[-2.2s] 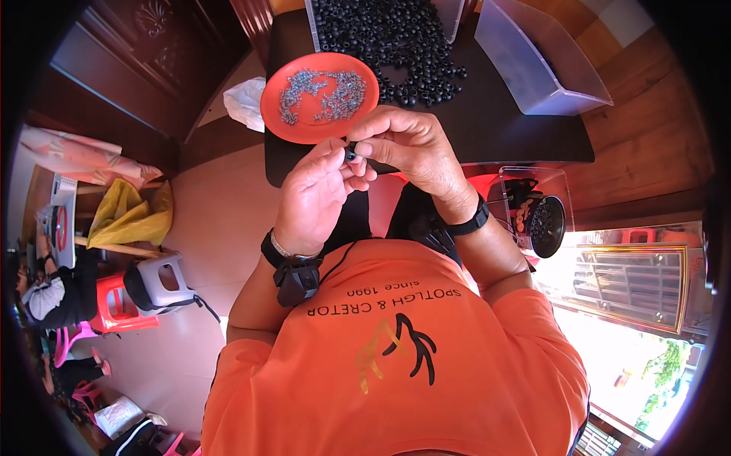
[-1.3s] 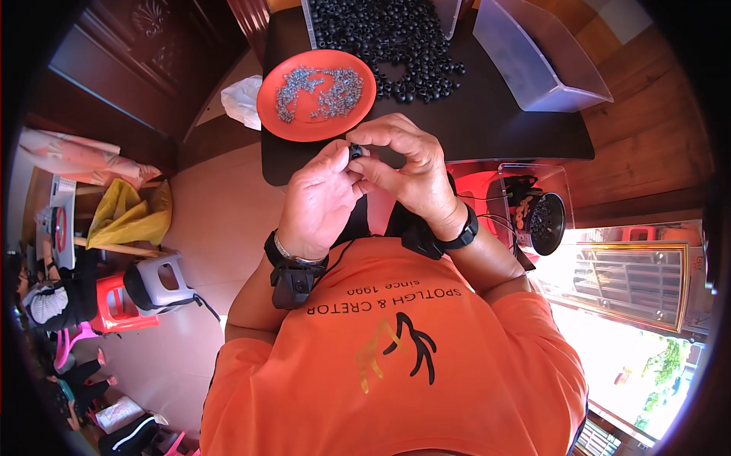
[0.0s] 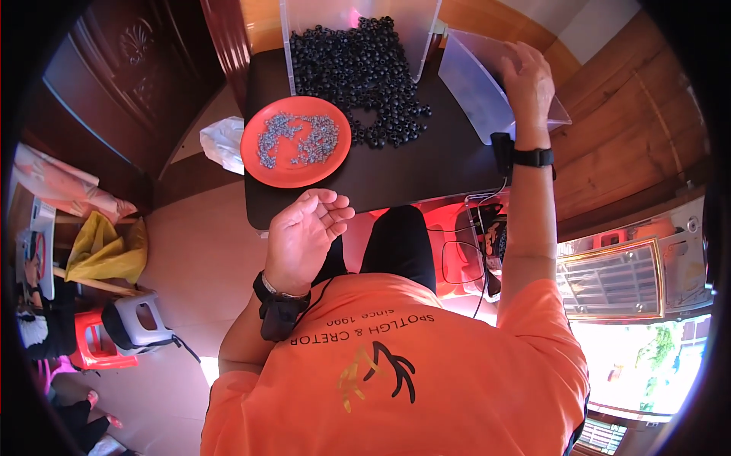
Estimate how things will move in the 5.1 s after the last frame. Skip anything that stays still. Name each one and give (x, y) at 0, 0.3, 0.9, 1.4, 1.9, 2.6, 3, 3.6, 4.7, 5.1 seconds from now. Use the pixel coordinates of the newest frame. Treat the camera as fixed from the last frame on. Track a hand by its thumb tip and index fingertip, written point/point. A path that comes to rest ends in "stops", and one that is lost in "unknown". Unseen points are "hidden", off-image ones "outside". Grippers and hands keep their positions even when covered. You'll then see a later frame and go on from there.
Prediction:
small black plastic cord lock: hidden hidden (346, 114) (313, 182) (308, 190) (306, 196) (306, 206) (294, 214) (300, 219) (307, 202)
left hand: (311, 198)/(330, 195) (305, 199)/(323, 198) (289, 192)/(310, 191) (296, 183)/(311, 179) (291, 188)/(313, 181) (290, 190)/(314, 182) (293, 204)/(312, 199) (283, 215)/(299, 214) (289, 222)/(306, 220) (288, 202)/(312, 201)
right hand: (507, 57)/(512, 41) (366, 111)/(364, 104) (353, 120)/(347, 109) (322, 190)/(316, 172) (320, 197)/(307, 176) (315, 203)/(309, 188) (316, 214)/(301, 200) (292, 144)/(289, 141) (304, 143)/(297, 140) (317, 186)/(307, 187)

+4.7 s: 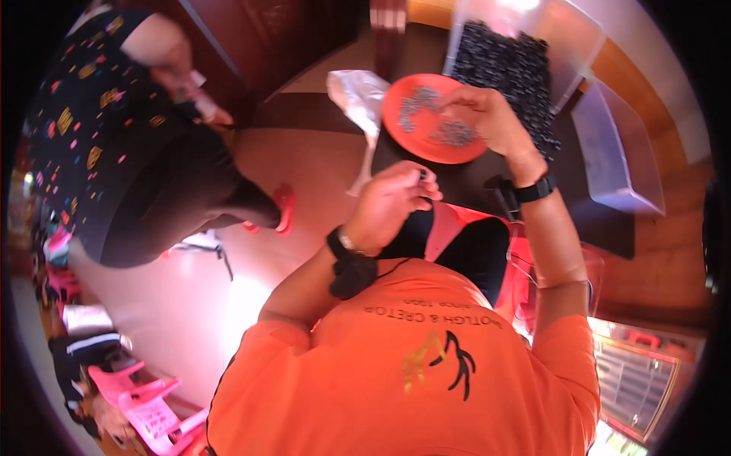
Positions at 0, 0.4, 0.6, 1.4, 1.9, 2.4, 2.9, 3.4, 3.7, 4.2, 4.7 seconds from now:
small black plastic cord lock: (423, 174) (442, 159) (446, 159) (445, 167) (430, 171) (415, 167) (418, 168) (427, 169) (452, 165) (463, 175) (460, 174)
small black plastic plunger: hidden hidden hidden hidden hidden hidden hidden hidden (511, 128) (489, 159) (469, 171)
left hand: (413, 171)/(427, 179) (424, 151)/(448, 160) (428, 151)/(452, 159) (430, 160)/(457, 158) (419, 167)/(433, 175) (406, 164)/(419, 170) (409, 161)/(422, 171) (418, 164)/(429, 174) (439, 160)/(454, 170) (450, 167)/(467, 174) (447, 166)/(464, 178)
right hand: (450, 112)/(443, 108) (458, 149)/(447, 146) (462, 151)/(452, 147) (463, 174)/(459, 153) (492, 134)/(486, 125) (502, 115)/(498, 109) (505, 117)/(503, 108) (510, 105)/(503, 95) (515, 134)/(512, 123) (492, 168)/(485, 151) (472, 177)/(464, 162)

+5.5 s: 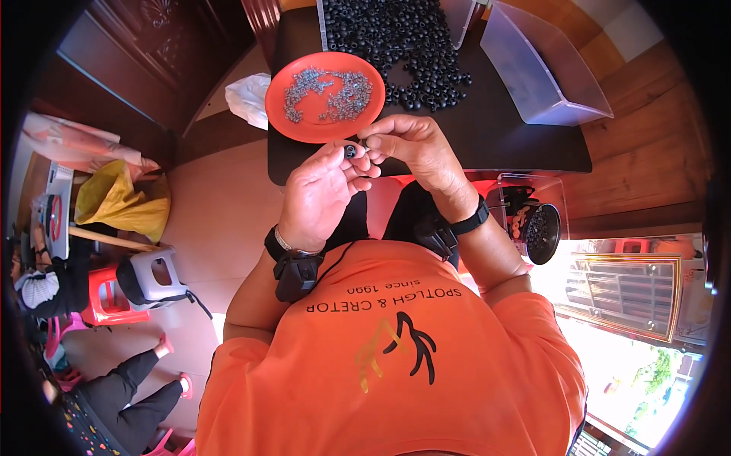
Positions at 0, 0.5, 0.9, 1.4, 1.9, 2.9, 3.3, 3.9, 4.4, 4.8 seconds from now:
small black plastic cord lock: (349, 150) (356, 155) (358, 157) (364, 159) (367, 161) (382, 153) hidden hidden hidden hidden
small black plastic cord lock: hidden hidden hidden hidden hidden hidden hidden hidden (384, 108) (368, 151)
left hand: (330, 149)/(356, 154) (336, 153)/(360, 153) (341, 152)/(363, 153) (345, 157)/(367, 150) (349, 156)/(372, 151) (360, 153)/(380, 154) (343, 158)/(363, 162) (322, 161)/(339, 164) (335, 136)/(364, 137) (348, 146)/(367, 147)
right hand: (371, 143)/(362, 136) (372, 140)/(362, 132) (369, 154)/(359, 145) (367, 173)/(365, 147) (372, 174)/(373, 151) (391, 161)/(391, 144) (565, 30)/(570, 26) (417, 70)/(415, 66) (390, 122)/(386, 98) (376, 164)/(371, 143)

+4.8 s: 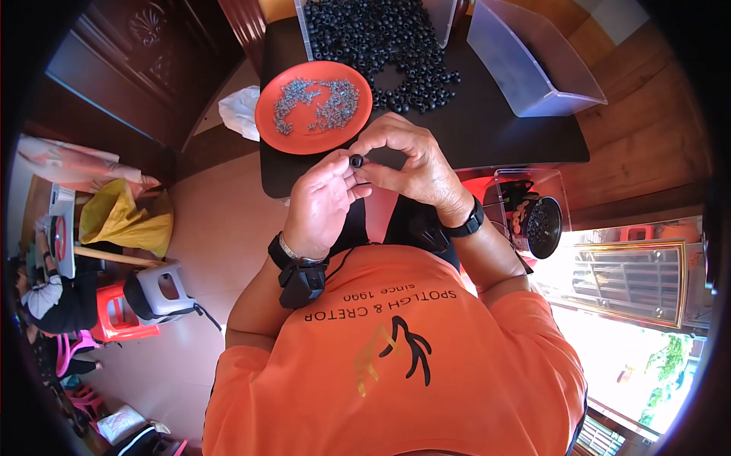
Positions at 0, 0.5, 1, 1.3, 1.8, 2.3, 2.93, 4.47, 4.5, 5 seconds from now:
small black plastic cord lock: (356, 161) (350, 166) (329, 171) (320, 178) (293, 176) (293, 173) (290, 174) (292, 178) stops
left hand: (336, 157)/(355, 156) (334, 162)/(352, 158) (315, 170)/(334, 164) (306, 177)/(323, 172) (282, 180)/(298, 179) (282, 175)/(295, 177) (280, 175)/(293, 176) (282, 179)/(295, 182) stops
right hand: (366, 172)/(358, 152) (363, 175)/(350, 158) (340, 181)/(333, 165) (332, 186)/(324, 171) (325, 111)/(318, 110) (327, 112)/(327, 109) (316, 112)/(314, 110) (333, 116)/(330, 117) (332, 116)/(329, 117) (331, 129)/(327, 127)

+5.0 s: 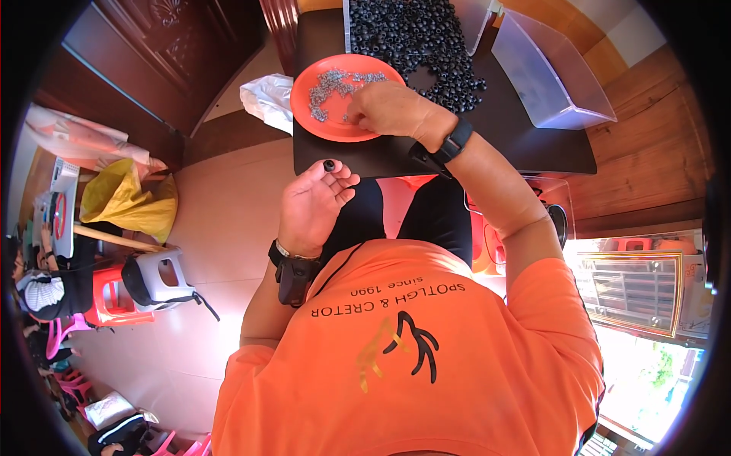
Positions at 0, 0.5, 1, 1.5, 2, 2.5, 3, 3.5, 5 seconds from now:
small black plastic cord lock: (329, 165) (334, 160) (342, 142) (357, 142) (367, 143) (378, 140) (379, 153) (358, 151) (396, 140)
left hand: (318, 165)/(332, 171) (322, 160)/(338, 165) (328, 141)/(344, 147) (340, 138)/(362, 139) (352, 137)/(373, 139) (359, 136)/(378, 135) (366, 156)/(385, 152) (345, 151)/(363, 148) (381, 138)/(402, 140)
right hand: (364, 121)/(360, 119) (366, 96)/(360, 94) (367, 93)/(360, 89) (366, 135)/(360, 129) (382, 138)/(376, 132) (384, 154)/(380, 133) (390, 162)/(381, 146) (419, 62)/(415, 55) (425, 124)/(421, 110)

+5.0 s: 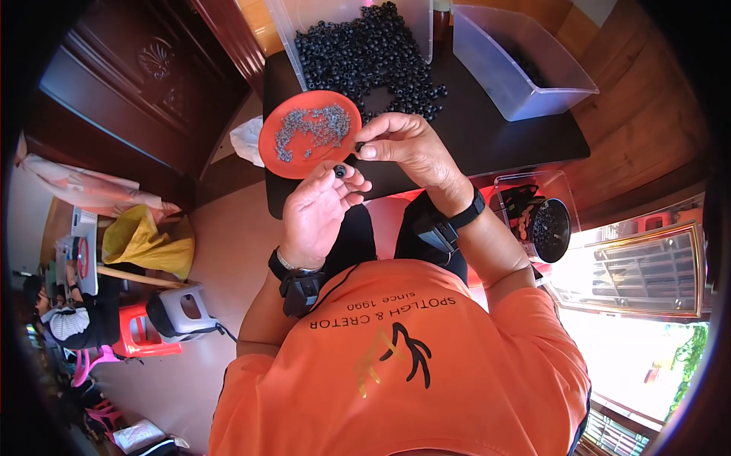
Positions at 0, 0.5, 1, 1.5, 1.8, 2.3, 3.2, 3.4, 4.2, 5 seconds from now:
small black plastic cord lock: (339, 171) (348, 172) (352, 175) (350, 179) (349, 184) (359, 179) hidden hidden hidden hidden
small black plastic plunger: (360, 147) (348, 165) hidden hidden hidden hidden hidden hidden hidden hidden
left hand: (325, 172)/(345, 170) (332, 174)/(352, 165) (334, 174)/(351, 166) (335, 176)/(351, 173) (339, 180)/(353, 180) (341, 178)/(361, 175) (308, 184)/(325, 187) (302, 189)/(317, 190) (304, 192)/(319, 193) (318, 169)/(334, 162)
right hand: (364, 150)/(357, 138) (353, 173)/(346, 158) (353, 190)/(348, 162) (351, 189)/(352, 168) (351, 190)/(350, 174) (355, 195)/(354, 164) (395, 82)/(390, 77) (376, 88)/(369, 85) (385, 84)/(376, 81) (335, 177)/(327, 163)

